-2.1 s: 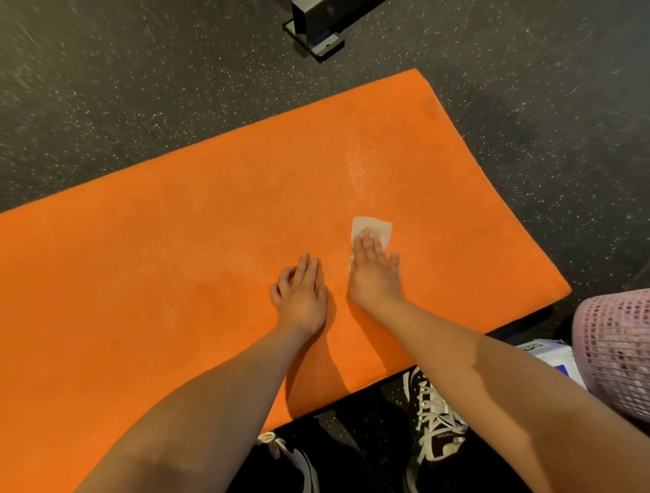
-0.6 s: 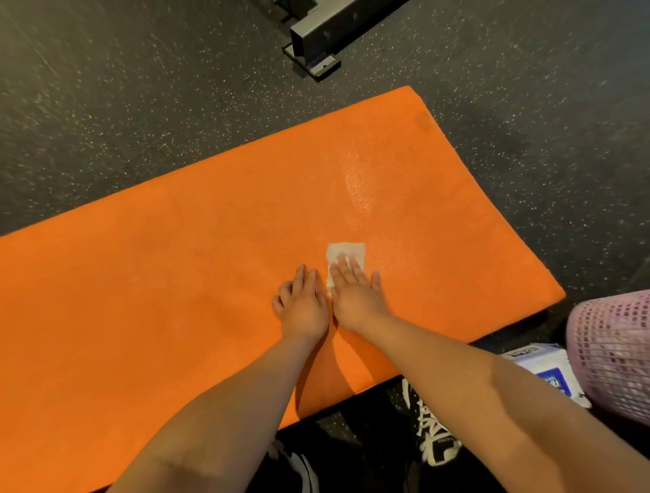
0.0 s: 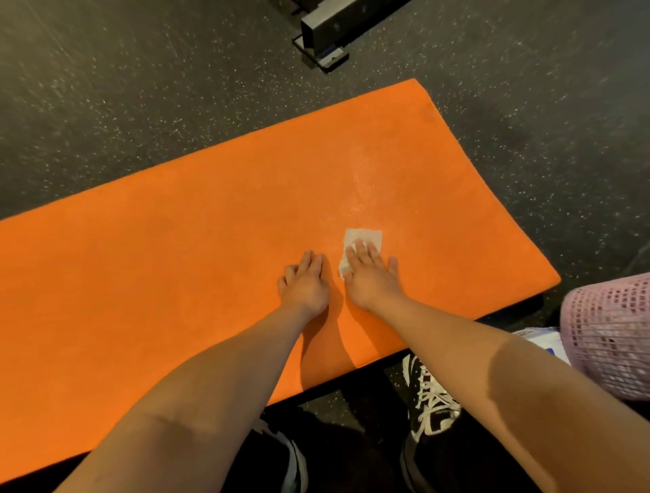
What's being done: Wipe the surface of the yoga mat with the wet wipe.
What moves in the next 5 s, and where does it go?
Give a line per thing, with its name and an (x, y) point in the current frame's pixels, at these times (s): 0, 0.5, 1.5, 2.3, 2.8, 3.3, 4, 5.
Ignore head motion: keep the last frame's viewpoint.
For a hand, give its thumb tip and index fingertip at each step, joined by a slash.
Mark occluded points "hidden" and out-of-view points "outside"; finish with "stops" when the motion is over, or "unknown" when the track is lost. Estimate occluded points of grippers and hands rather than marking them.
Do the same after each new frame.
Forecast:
white wet wipe: (362, 243) (350, 207) (317, 192) (343, 162) (324, 158) (303, 147) (344, 116) (293, 142)
left hand: (321, 276)/(319, 254) (313, 236)/(310, 215) (305, 221)/(301, 201) (301, 201)/(293, 182) (298, 196)/(289, 177) (294, 177)/(289, 160) (297, 154)/(285, 137) (287, 180)/(280, 168)
right hand: (348, 269)/(351, 246) (336, 230)/(340, 210) (315, 215)/(314, 195) (328, 184)/(334, 163) (313, 181)/(316, 160) (300, 173)/(297, 152) (332, 139)/(338, 116) (289, 166)/(284, 149)

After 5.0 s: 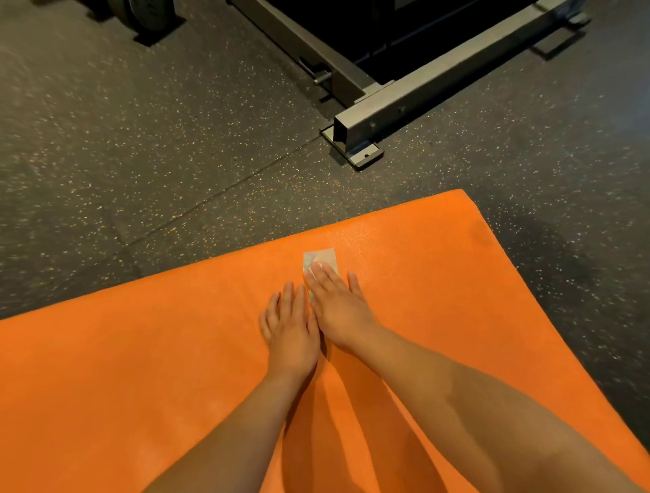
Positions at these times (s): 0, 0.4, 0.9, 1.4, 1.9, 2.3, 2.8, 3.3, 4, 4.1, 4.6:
white wet wipe: (320, 262) (333, 360) outside outside outside outside outside outside outside outside outside
orange yoga mat: (188, 422) (188, 422) (158, 428) (148, 459) (149, 482) (195, 468) (202, 439) (195, 463) stops
left hand: (310, 314)/(300, 290) (324, 425)/(315, 389) outside outside outside outside outside outside outside outside outside
right hand: (314, 295)/(308, 268) (325, 398)/(320, 362) outside outside outside outside/(442, 487) outside outside outside outside outside

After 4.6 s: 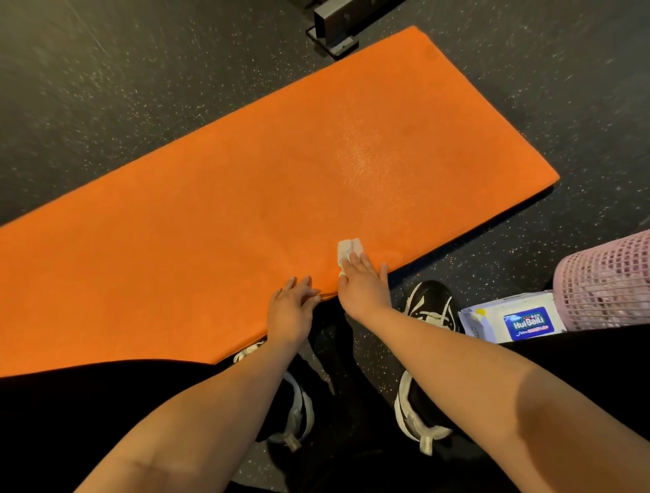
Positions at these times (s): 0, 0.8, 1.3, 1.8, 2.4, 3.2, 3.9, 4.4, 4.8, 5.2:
white wet wipe: (349, 253) (340, 250) (353, 247) (349, 253) (318, 262) (312, 249) (368, 213) (357, 216) (323, 217) (303, 228)
left hand: (317, 294)/(317, 290) (313, 291)/(310, 268) (313, 295)/(309, 274) (315, 291)/(311, 274) (312, 283)/(308, 268) (306, 267)/(305, 254) (313, 268)/(307, 251) (314, 269)/(307, 251) (306, 253)/(300, 238) (299, 258)/(294, 240)
right hand: (344, 272)/(344, 256) (342, 273)/(337, 251) (347, 272)/(349, 249) (337, 276)/(338, 257) (321, 285)/(312, 266) (315, 275)/(306, 255) (357, 238)/(360, 217) (347, 241)/(352, 222) (326, 240)/(322, 222) (306, 250)/(302, 232)

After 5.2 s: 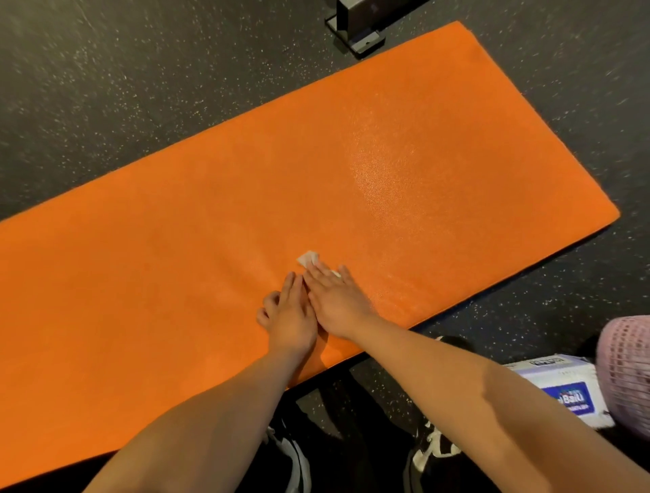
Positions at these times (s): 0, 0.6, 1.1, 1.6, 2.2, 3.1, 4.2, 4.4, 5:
white wet wipe: (310, 261) (327, 273) (333, 292) (349, 311) (350, 317) (332, 276) (329, 236) (353, 212) (332, 199)
left hand: (304, 298)/(299, 274) (308, 301)/(303, 280) (336, 304)/(334, 307) (342, 305)/(334, 298) (322, 309)/(336, 298) (318, 265)/(316, 268) (302, 257)/(296, 231) (303, 258)/(296, 233) (292, 236)/(283, 215)
right hand: (313, 290)/(309, 265) (333, 307)/(327, 274) (343, 301)/(337, 290) (356, 308)/(361, 300) (367, 311)/(369, 298) (349, 274)/(354, 255) (312, 258)/(304, 234) (339, 225)/(345, 202) (315, 218)/(316, 196)

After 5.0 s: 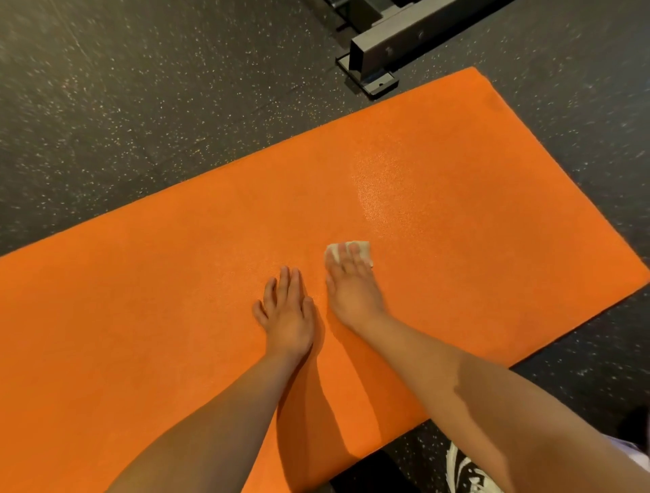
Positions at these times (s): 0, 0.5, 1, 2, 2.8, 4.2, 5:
white wet wipe: (348, 254) (339, 248) (353, 227) (353, 202) (329, 192) (298, 162) (323, 124)
left hand: (304, 296)/(294, 270) (303, 293)/(293, 269) (300, 274)/(287, 248) (292, 255)/(282, 231) (285, 241)/(277, 221) (277, 183)/(264, 165) (277, 179)/(262, 161)
right hand: (329, 275)/(330, 249) (319, 271)/(320, 244) (328, 247)/(335, 222) (330, 220)/(339, 195) (324, 209)/(318, 181) (295, 182)/(287, 162) (309, 142)/(316, 120)

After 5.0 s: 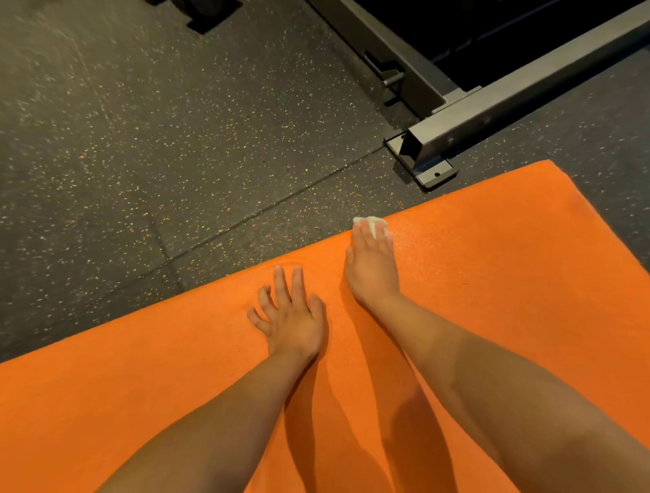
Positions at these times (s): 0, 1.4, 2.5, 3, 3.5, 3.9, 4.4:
white wet wipe: (370, 227) outside outside outside outside outside outside
orange yoga mat: (264, 442) outside outside outside outside stops
left hand: (311, 295)/(294, 268) outside outside outside outside outside outside
right hand: (352, 247)/(360, 219) outside outside outside outside outside outside

